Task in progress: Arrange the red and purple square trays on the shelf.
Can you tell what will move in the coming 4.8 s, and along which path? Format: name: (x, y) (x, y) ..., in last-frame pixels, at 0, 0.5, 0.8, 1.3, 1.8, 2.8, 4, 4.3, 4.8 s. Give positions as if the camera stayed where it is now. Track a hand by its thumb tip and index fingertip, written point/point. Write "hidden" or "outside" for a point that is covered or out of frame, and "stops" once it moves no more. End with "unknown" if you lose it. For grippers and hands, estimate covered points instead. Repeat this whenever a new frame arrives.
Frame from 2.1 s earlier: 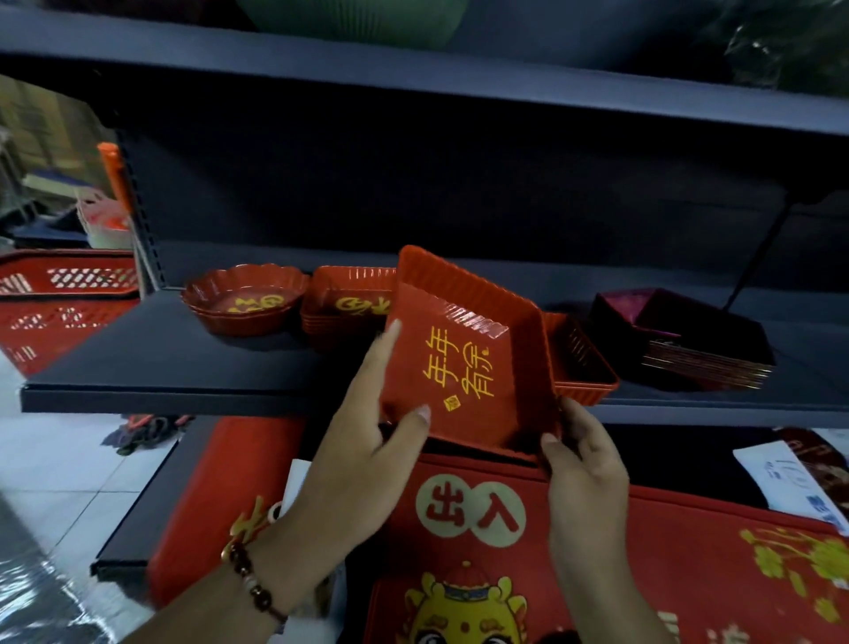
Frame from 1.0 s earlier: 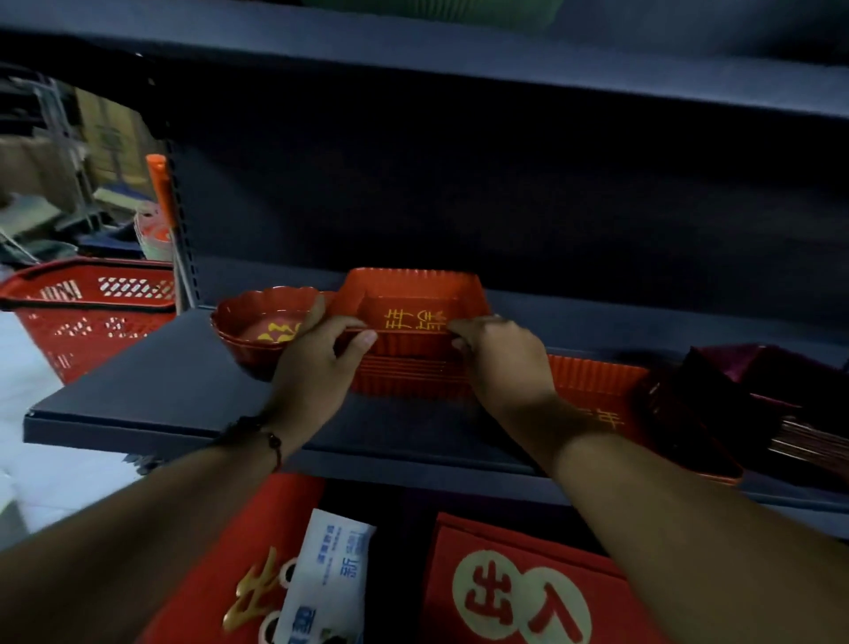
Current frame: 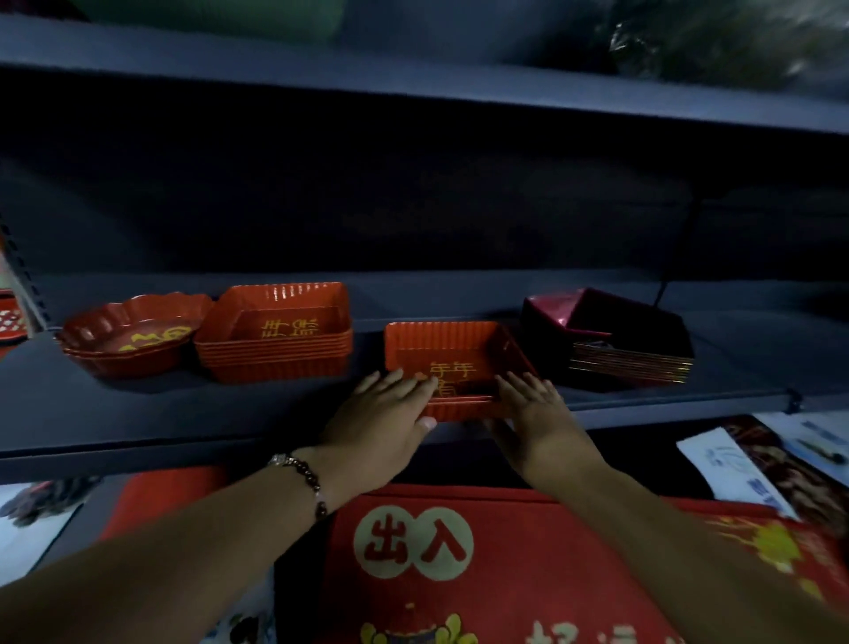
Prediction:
red square tray with gold characters: (451, 363) (466, 348) (434, 339) (412, 359) (353, 361) (252, 295) (272, 312) stops
red square tray with gold characters: hidden (458, 388) (458, 388) (458, 388) (458, 388) (458, 388) (434, 383) (461, 400) (332, 318)
left hand: (436, 405)/(439, 361) (438, 378)/(436, 368) (368, 422)/(374, 416) (369, 465)/(299, 357) (301, 433)/(234, 349) (230, 321)/(231, 314) (385, 404)/(407, 400) (410, 425)/(442, 402) (274, 358)/(267, 357)
right hand: (484, 410)/(491, 363) (531, 384)/(525, 378) (515, 395)/(508, 379) (462, 456)/(463, 423) (446, 426)/(469, 377) (314, 333)/(308, 336) (489, 437)/(497, 383) (528, 471)/(513, 458) (402, 336)/(404, 305)

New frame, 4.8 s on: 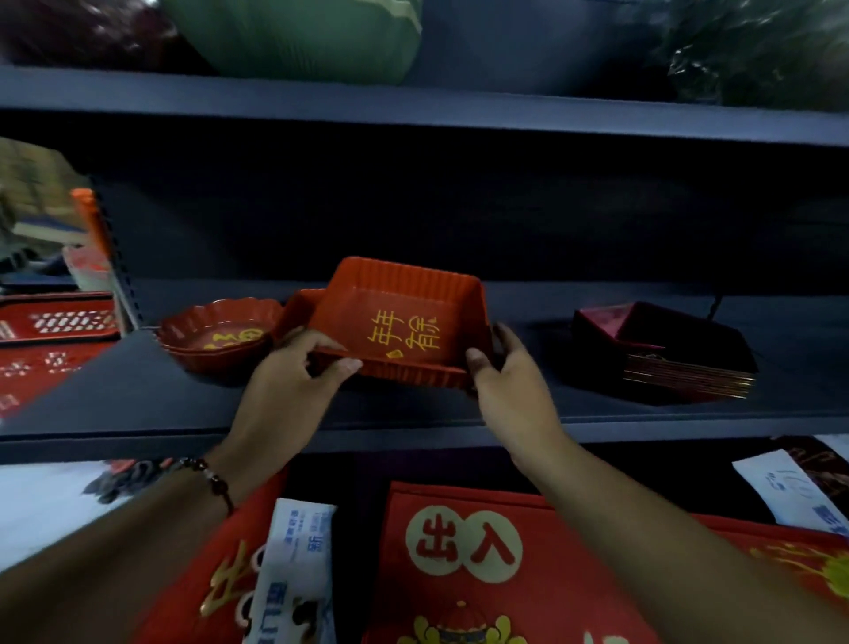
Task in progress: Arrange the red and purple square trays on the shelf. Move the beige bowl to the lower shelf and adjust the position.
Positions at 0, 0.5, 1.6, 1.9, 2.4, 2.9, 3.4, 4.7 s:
red square tray with gold characters: (401, 324) (338, 303) (347, 313) stops
stack of beige and green octagonal bowls: (295, 37) (295, 37) (295, 37) (295, 37) (295, 37) (316, 22) (326, 48) (367, 12)
left hand: (359, 357)/(353, 356) (304, 321)/(300, 332) outside outside outside outside outside outside
right hand: (471, 341)/(473, 313) (386, 327)/(377, 314) outside outside outside outside outside outside

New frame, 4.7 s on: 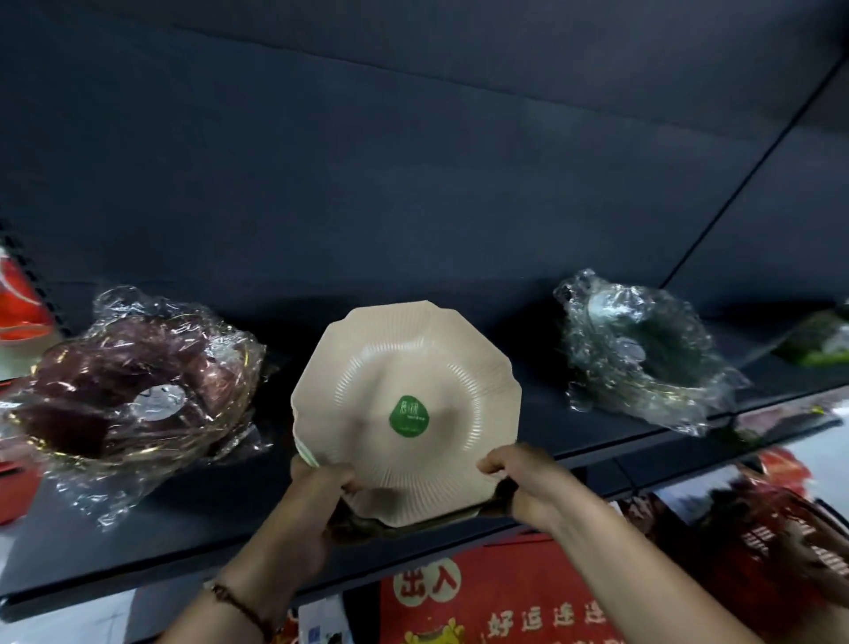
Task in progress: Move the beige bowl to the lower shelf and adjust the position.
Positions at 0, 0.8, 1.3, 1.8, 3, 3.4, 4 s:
stack of beige and green octagonal bowls: (406, 414) outside (500, 541) (485, 511) (476, 487) stops
stack of shiny purple faceted trays: hidden (554, 475) (554, 475) (554, 475) (554, 475) (557, 490) (561, 559)
left hand: (361, 487)/(346, 455) outside (498, 599)/(495, 597) (494, 556)/(445, 522) (547, 514)/(552, 491) (558, 533)/(557, 522) (557, 598)/(537, 573)
right hand: (479, 472)/(473, 461) outside (550, 581)/(550, 572) (523, 535)/(521, 505) (579, 530)/(579, 498) (589, 507)/(577, 502) (592, 594)/(588, 585)

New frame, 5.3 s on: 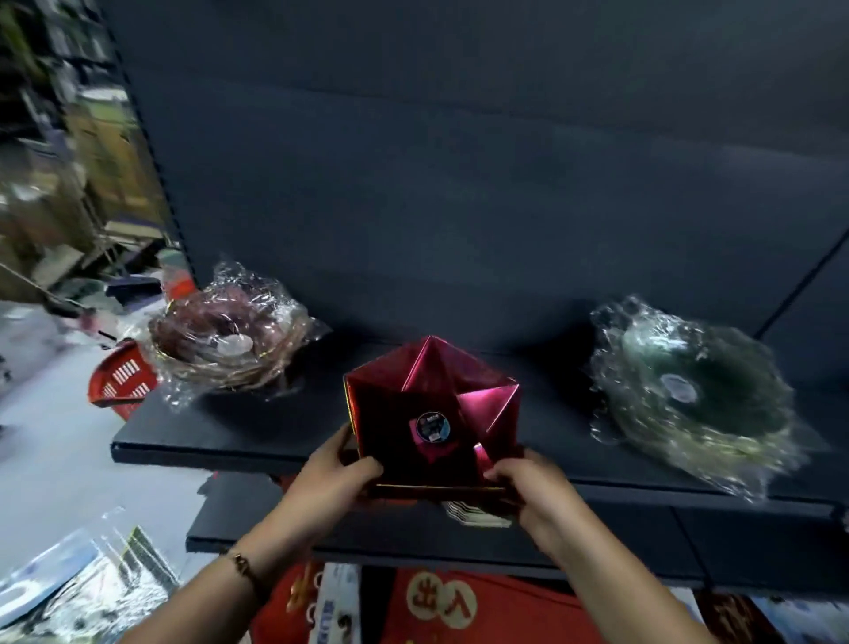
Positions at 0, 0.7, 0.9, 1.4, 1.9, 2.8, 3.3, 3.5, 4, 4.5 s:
stack of shiny purple faceted trays: (431, 418) (392, 390) (386, 359) (376, 344) (367, 350) (384, 359) stops
plastic-wrapped pink bowls: (225, 336) (225, 336) (225, 336) (225, 336) (248, 340) (262, 335) stops
plastic-wrapped green bowls: (696, 396) (696, 396) (696, 396) (696, 396) (696, 396) (696, 396) (655, 388) (587, 375) (519, 360) (529, 360)
left hand: (385, 465)/(390, 439) (353, 470)/(363, 429) (345, 428)/(349, 398) (239, 357)/(224, 321) (238, 359)/(201, 327) (639, 408)/(653, 359) (666, 421)/(650, 416) (587, 411)/(579, 409) (497, 401)/(507, 378) (454, 586)/(459, 538)
right hand: (486, 481)/(488, 465) (398, 451)/(395, 422) (392, 406)/(392, 386) (395, 371)/(432, 342) (392, 386)/(414, 357) (707, 416)/(724, 385) (734, 415)/(730, 418) (657, 398)/(650, 399) (574, 372)/(575, 378) (508, 571)/(515, 519)

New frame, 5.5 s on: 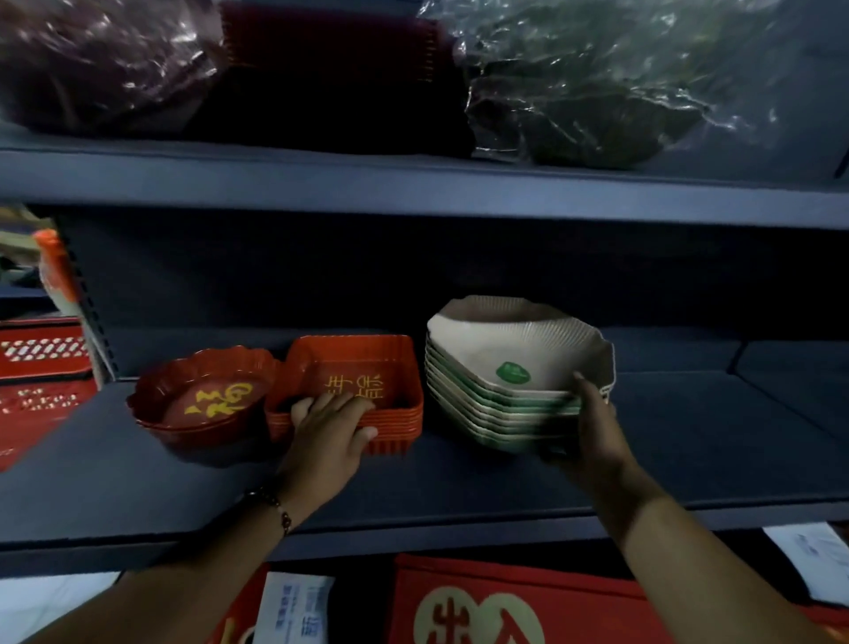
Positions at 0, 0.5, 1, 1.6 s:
left hand: (375, 423)/(375, 411) (365, 427)/(359, 380) (210, 430)/(208, 416) (371, 461)/(386, 403)
right hand: (567, 369)/(562, 385) (564, 373)/(587, 388) (335, 472)/(351, 407) (495, 464)/(489, 395)

